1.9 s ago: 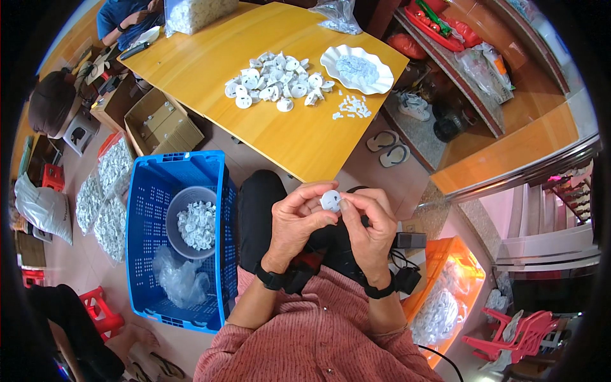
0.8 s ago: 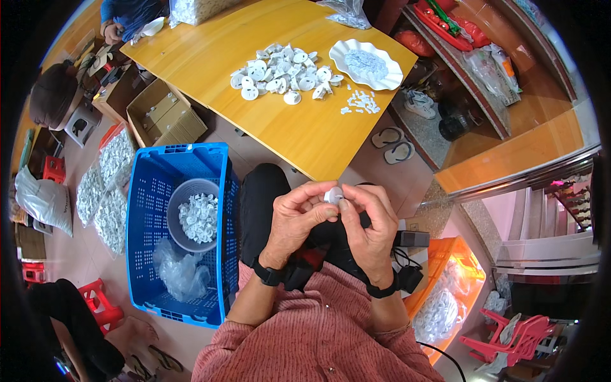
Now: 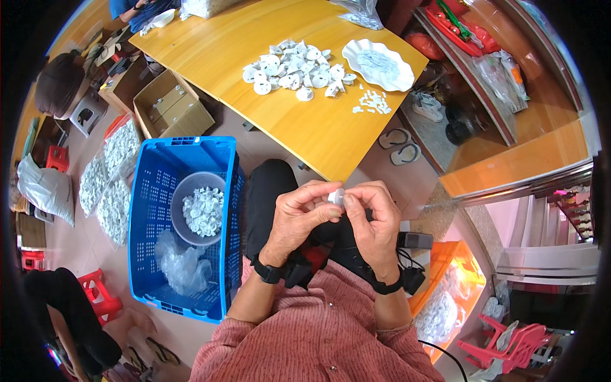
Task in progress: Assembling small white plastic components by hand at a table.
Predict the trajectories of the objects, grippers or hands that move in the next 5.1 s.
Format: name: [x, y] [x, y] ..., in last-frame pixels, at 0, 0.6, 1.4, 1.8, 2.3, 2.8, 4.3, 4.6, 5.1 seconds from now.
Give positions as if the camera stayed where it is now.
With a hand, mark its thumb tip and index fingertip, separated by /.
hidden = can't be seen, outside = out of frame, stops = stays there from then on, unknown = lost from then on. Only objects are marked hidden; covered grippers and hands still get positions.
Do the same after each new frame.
white round plastic disc: [336, 198] [211, 174] hidden hidden hidden hidden hidden hidden hidden
white round plastic disc: [305, 94] [305, 94] [305, 94] [309, 94] [304, 100] [304, 101] [308, 157] [314, 169] [317, 173]
left hand: [337, 211]/[338, 183] [208, 174]/[208, 167] [296, 105]/[294, 92] [307, 108]/[304, 88] [303, 107]/[300, 95] [303, 109]/[300, 94] [286, 159]/[298, 145] [294, 174]/[305, 160] [304, 181]/[312, 161]
right hand: [349, 198]/[352, 194] [338, 194]/[342, 191] [368, 128]/[366, 115] [373, 133]/[372, 125] [360, 136]/[357, 124] [357, 145]/[360, 133] [345, 176]/[348, 172] [339, 177]/[341, 171] [339, 179]/[341, 175]

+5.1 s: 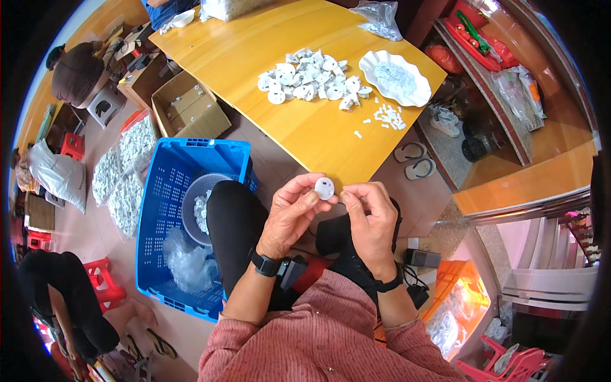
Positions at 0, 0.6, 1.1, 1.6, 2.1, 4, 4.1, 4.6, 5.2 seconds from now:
white round plastic disc: [346, 103] [346, 103] [346, 103] [346, 103] [346, 103] hidden hidden [336, 124] [315, 168]
left hand: [312, 194]/[322, 174] [320, 199]/[323, 177] [323, 205]/[321, 176] [327, 207]/[323, 179] [327, 207]/[322, 180] [340, 111]/[345, 94] [340, 115]/[351, 97] [337, 129]/[341, 115] [314, 178]/[310, 155]
right hand: [347, 195]/[350, 191] [341, 197]/[344, 192] [340, 196]/[345, 193] [339, 196]/[344, 193] [337, 196]/[342, 192] [351, 176]/[353, 168] [361, 158]/[362, 146] [332, 175]/[350, 156] [334, 197]/[334, 187]

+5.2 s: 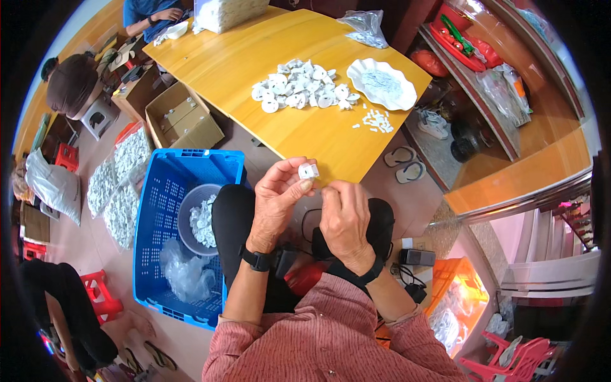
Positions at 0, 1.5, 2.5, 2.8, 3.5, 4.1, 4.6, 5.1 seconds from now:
white round plastic disc: [308, 172] [313, 189] [314, 192] stops
left hand: [308, 182]/[304, 160] [302, 194]/[313, 183] [301, 195]/[313, 181] [310, 201]/[313, 184] [318, 209]/[312, 187] stops

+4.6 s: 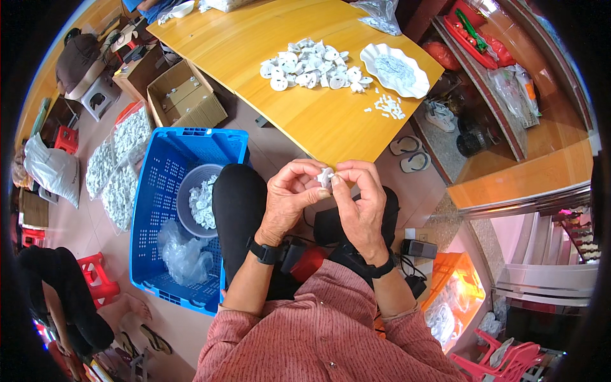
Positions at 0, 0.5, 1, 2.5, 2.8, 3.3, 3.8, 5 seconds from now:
white round plastic disc: [357, 87] [357, 87] [357, 87] [357, 87] [357, 87] [362, 96] [364, 100] [387, 131]
left hand: [327, 195]/[319, 173] [327, 194]/[320, 172] [328, 194]/[321, 172] [260, 137]/[260, 128] [346, 111]/[343, 97] [341, 111]/[351, 91] [353, 114]/[361, 102] [351, 120]/[352, 104]
right hand: [337, 181]/[342, 177] [333, 180]/[338, 177] [337, 179]/[342, 175] [338, 178]/[343, 178] [334, 181]/[338, 180] [331, 183]/[336, 181] [336, 182]/[340, 180] [396, 148]/[397, 144]

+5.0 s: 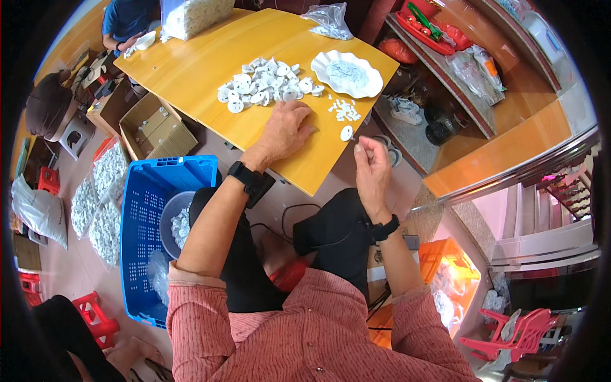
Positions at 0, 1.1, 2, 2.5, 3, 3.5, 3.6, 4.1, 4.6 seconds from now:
white round plastic disc: [347, 133] [302, 211] [252, 199] [248, 200] [267, 202] [273, 206] stops
tiny white plastic pin: hidden hidden hidden [330, 147] [331, 174] [286, 206] hidden hidden hidden
left hand: [309, 128]/[309, 113] [297, 212]/[305, 200] [245, 208]/[247, 186] [240, 208]/[243, 188] [258, 209]/[264, 189] [267, 213]/[272, 194] [266, 215]/[271, 194] [268, 217]/[269, 194] [274, 220]/[271, 196]
right hand: [357, 148]/[358, 144] [309, 212]/[307, 201] [349, 128]/[346, 116] [342, 165]/[336, 150] [337, 175]/[337, 171] [295, 205]/[291, 201] [291, 205]/[287, 201] [285, 210]/[286, 200] [287, 213]/[284, 202]

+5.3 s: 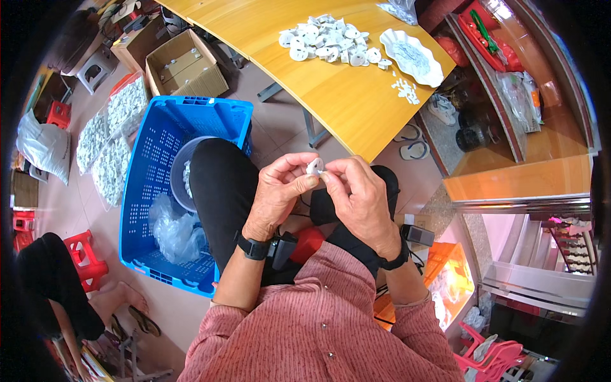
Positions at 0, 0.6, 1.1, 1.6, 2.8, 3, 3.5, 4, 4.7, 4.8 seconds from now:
white round plastic disc: [315, 168] [314, 169] [315, 168] [306, 159] hidden hidden hidden hidden hidden hidden
white round plastic disc: [299, 53] [299, 53] [299, 53] [299, 53] [299, 53] [299, 53] [299, 53] [299, 53] [322, 85] [322, 94]
left hand: [314, 181]/[312, 157] [315, 182]/[314, 158] [312, 181]/[313, 157] [301, 168]/[306, 148] [175, 176]/[177, 173] [189, 156]/[195, 149] [268, 137]/[268, 133] [292, 67]/[283, 54] [316, 84]/[307, 78] [321, 96]/[312, 90]
right hand: [327, 177]/[334, 170] [323, 176]/[331, 174] [322, 174]/[329, 171] [346, 146]/[352, 145] [352, 121]/[358, 125] [349, 123]/[354, 124] [343, 121]/[351, 122] [346, 123]/[352, 126] [377, 112]/[381, 112] [392, 101]/[396, 96]

